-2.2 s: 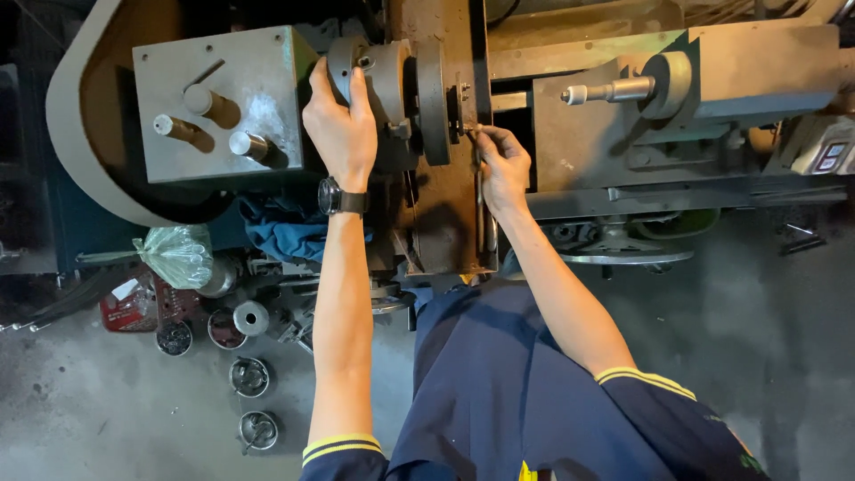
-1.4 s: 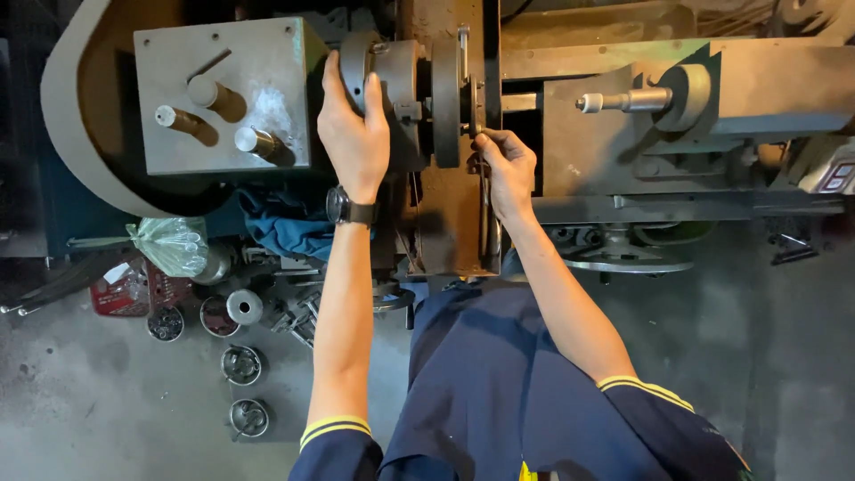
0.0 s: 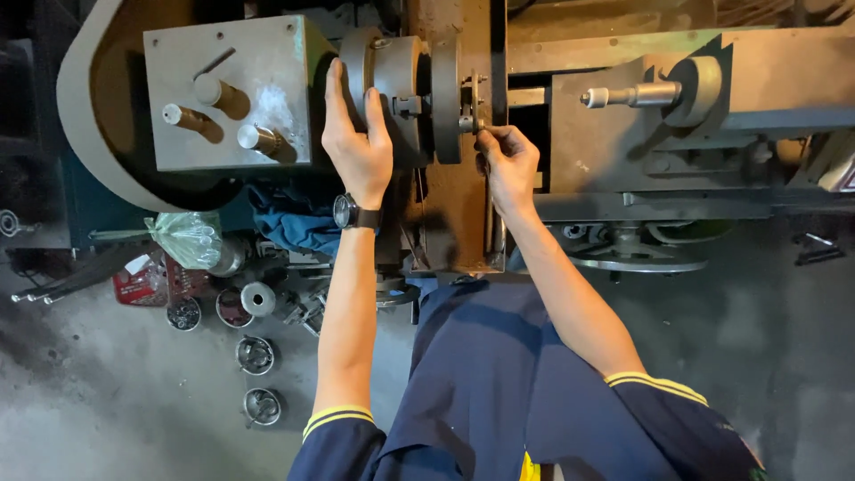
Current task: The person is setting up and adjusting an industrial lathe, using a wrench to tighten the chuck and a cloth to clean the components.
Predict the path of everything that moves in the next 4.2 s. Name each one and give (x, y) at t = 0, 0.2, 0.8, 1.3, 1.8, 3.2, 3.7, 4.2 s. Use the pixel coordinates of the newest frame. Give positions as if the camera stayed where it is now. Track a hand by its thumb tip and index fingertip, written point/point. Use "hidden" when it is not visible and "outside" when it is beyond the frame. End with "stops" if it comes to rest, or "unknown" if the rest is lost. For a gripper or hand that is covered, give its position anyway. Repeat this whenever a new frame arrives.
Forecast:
blue cleaning cloth: (294, 219) (294, 219) (326, 302) (323, 360) (335, 304) (331, 214) stops
small steel handwheel: (390, 294) hidden hidden hidden hidden (370, 302) (377, 294) (376, 297)
sliding carriage with spindle housing: (782, 83) (782, 83) (782, 83) (782, 83) (782, 83) (723, 139) (709, 119) (667, 124)
left hand: (367, 90)/(331, 62) (367, 127)/(336, 103) (280, 330)/(289, 320) (324, 322)/(290, 316) (333, 285)/(305, 288) (421, 316)/(411, 319) (368, 325)/(365, 329) (404, 323)/(408, 318)
right hand: (480, 130)/(479, 131) (494, 136)/(494, 134) (359, 278)/(356, 265) (350, 374)/(321, 320) (361, 319)/(364, 315) (632, 310)/(633, 298) (548, 286)/(559, 277) (556, 296)/(575, 292)

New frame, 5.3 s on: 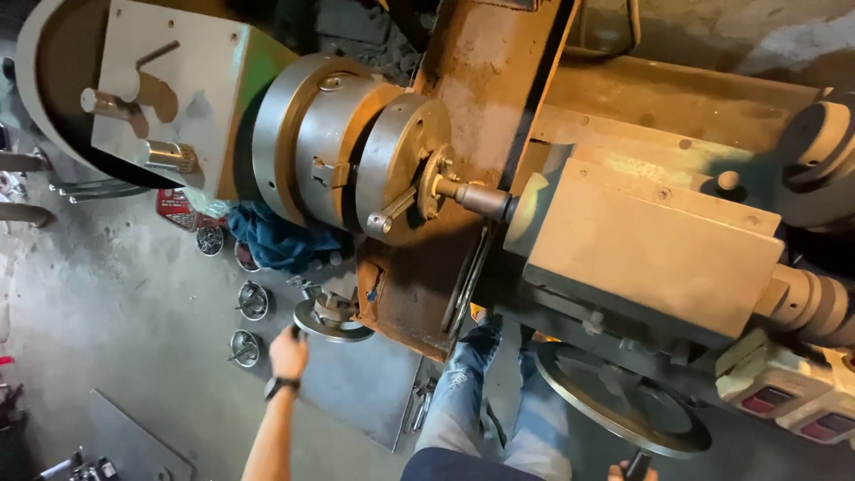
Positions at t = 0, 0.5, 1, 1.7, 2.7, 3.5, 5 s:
round steel lathe chuck: (345, 152) (345, 152) (365, 145) (349, 150) (307, 179) (347, 153) (335, 165)
dark metal wrench bar: (461, 287) (461, 287) (461, 287) (461, 287) hidden (459, 324) (765, 206)
small steel handwheel: (333, 321) (334, 319) (296, 349) stops
large steel handwheel: hidden (624, 397) (624, 393) (621, 411) (557, 480) stops
sliding carriage with spindle housing: hidden (652, 235) (649, 224) (644, 209) (638, 263) stops
left hand: (312, 333)/(311, 335) (297, 336)/(286, 332) (343, 42)/(321, 35) (315, 264)/(301, 248) (234, 253)/(233, 219) (303, 268)/(281, 247) (292, 224)/(239, 193)

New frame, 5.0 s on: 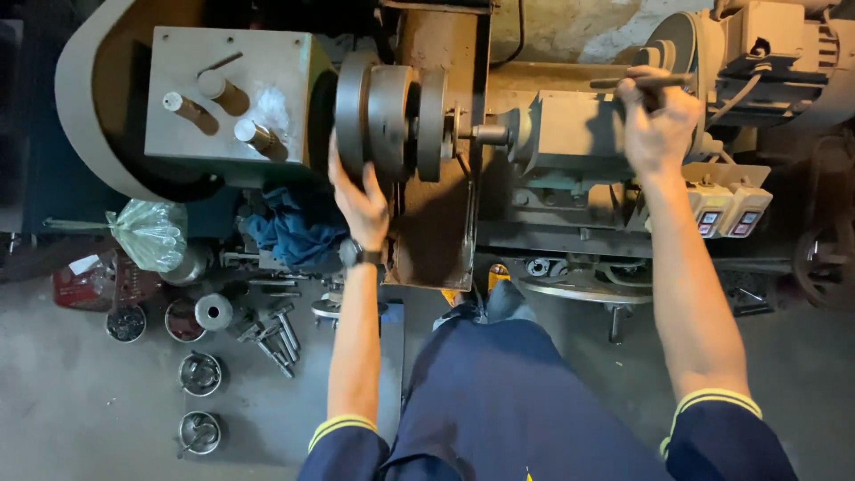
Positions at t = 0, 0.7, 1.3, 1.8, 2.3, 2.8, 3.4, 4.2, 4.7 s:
dark metal wrench bar: (641, 83) (652, 81) (483, 40) (454, 41) (545, 44) (635, 48) stops
left hand: (368, 167)/(334, 144) (368, 179)/(337, 159) (369, 52)/(351, 69) (375, 51)/(344, 55) (368, 158)/(340, 141) (374, 60)/(353, 50) (333, 283)/(316, 282) (382, 48)/(361, 42) (371, 167)/(343, 145)
right hand: (624, 79)/(626, 74) (639, 73)/(636, 72) (488, 10)/(487, 27) (450, 27)/(454, 36) unknown

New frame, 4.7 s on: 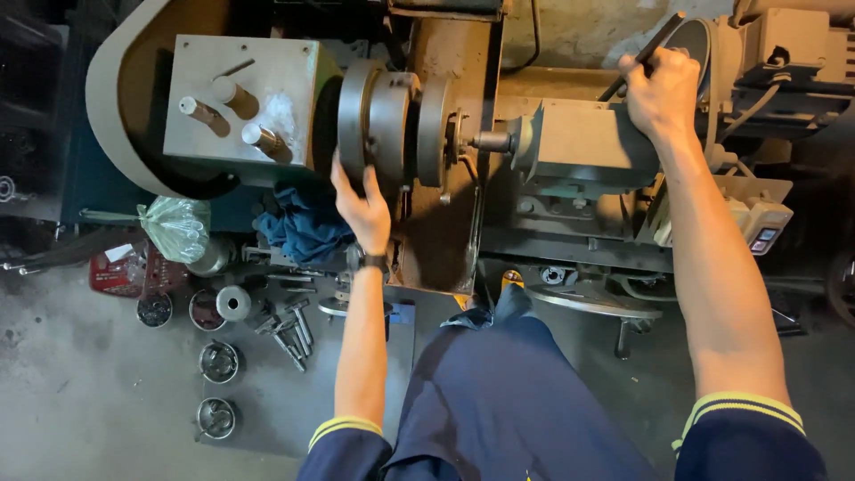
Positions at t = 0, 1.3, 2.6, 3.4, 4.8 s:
dark metal wrench bar: (644, 55) (502, 23) (631, 63) (628, 65) (635, 57)
left hand: (368, 172)/(341, 151) (380, 57)/(355, 73) (369, 193)/(347, 177) (313, 245)/(306, 231) (373, 66)/(362, 61)
right hand: (630, 52)/(629, 75) (507, 18)/(501, 14) (624, 64)/(618, 68) (620, 64)/(619, 68) (626, 50)/(624, 59)

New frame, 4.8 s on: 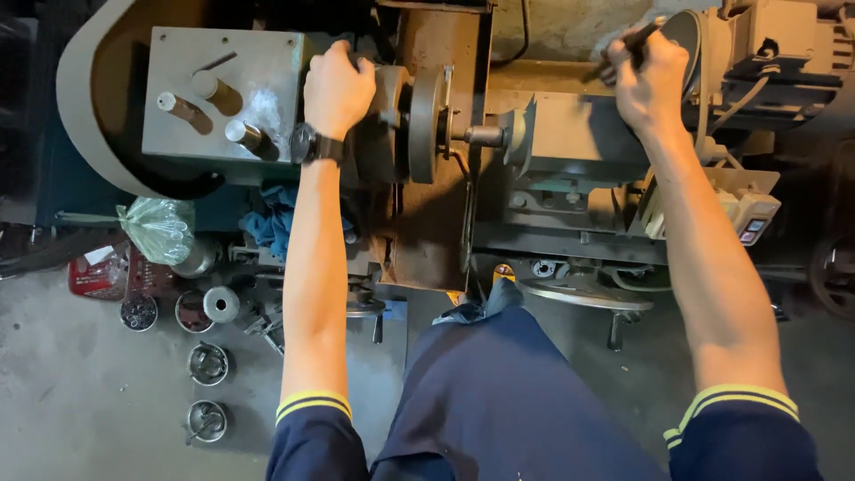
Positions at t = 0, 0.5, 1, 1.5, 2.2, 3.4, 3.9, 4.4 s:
dark metal wrench bar: (628, 47) (469, 17) (608, 49) (626, 48) (623, 51) (499, 22) (639, 43) (641, 50)
left hand: (361, 59)/(349, 54) (364, 52)/(340, 64) (353, 114)/(328, 94) (356, 137)/(342, 115) (362, 188)/(327, 173) (360, 58)/(336, 65) (371, 219)/(351, 204) (357, 89)/(334, 75)
right hand: (619, 40)/(617, 49) (472, 7)/(467, 14) (620, 42)/(610, 37) (624, 47)/(612, 48) (623, 49)/(612, 51) (543, 7)/(542, 7) (634, 43)/(623, 52) (634, 42)/(626, 56)

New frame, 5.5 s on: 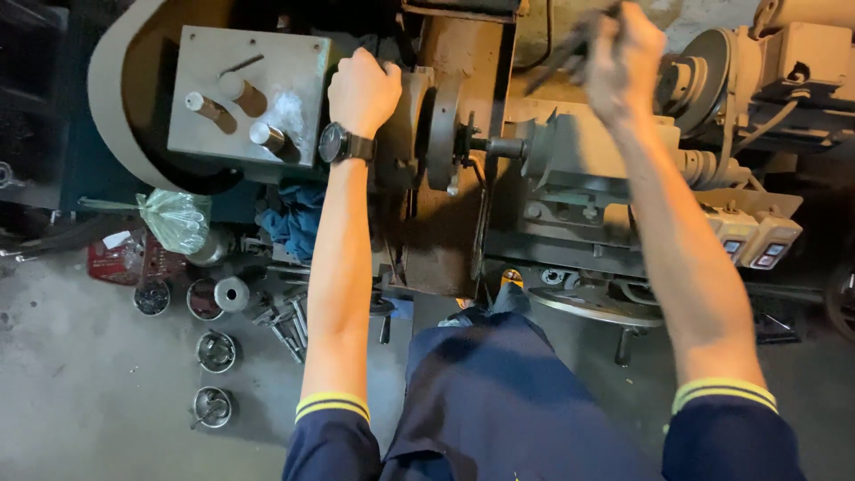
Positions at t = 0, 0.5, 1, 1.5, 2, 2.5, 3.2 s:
dark metal wrench bar: (572, 51) (476, 53) (644, 57) (647, 65) stops
left hand: (385, 64)/(371, 68) (389, 64)/(368, 74) (379, 178)/(350, 161) (397, 81)/(371, 59) (368, 242)/(364, 228) (318, 284)/(308, 279) (385, 78)/(362, 70)
right hand: (596, 14)/(585, 22) (477, 17)/(476, 23) (647, 48)/(640, 60) (650, 60)/(639, 73) (651, 59)/(640, 72) (648, 59)/(640, 75) (654, 56)/(647, 72)

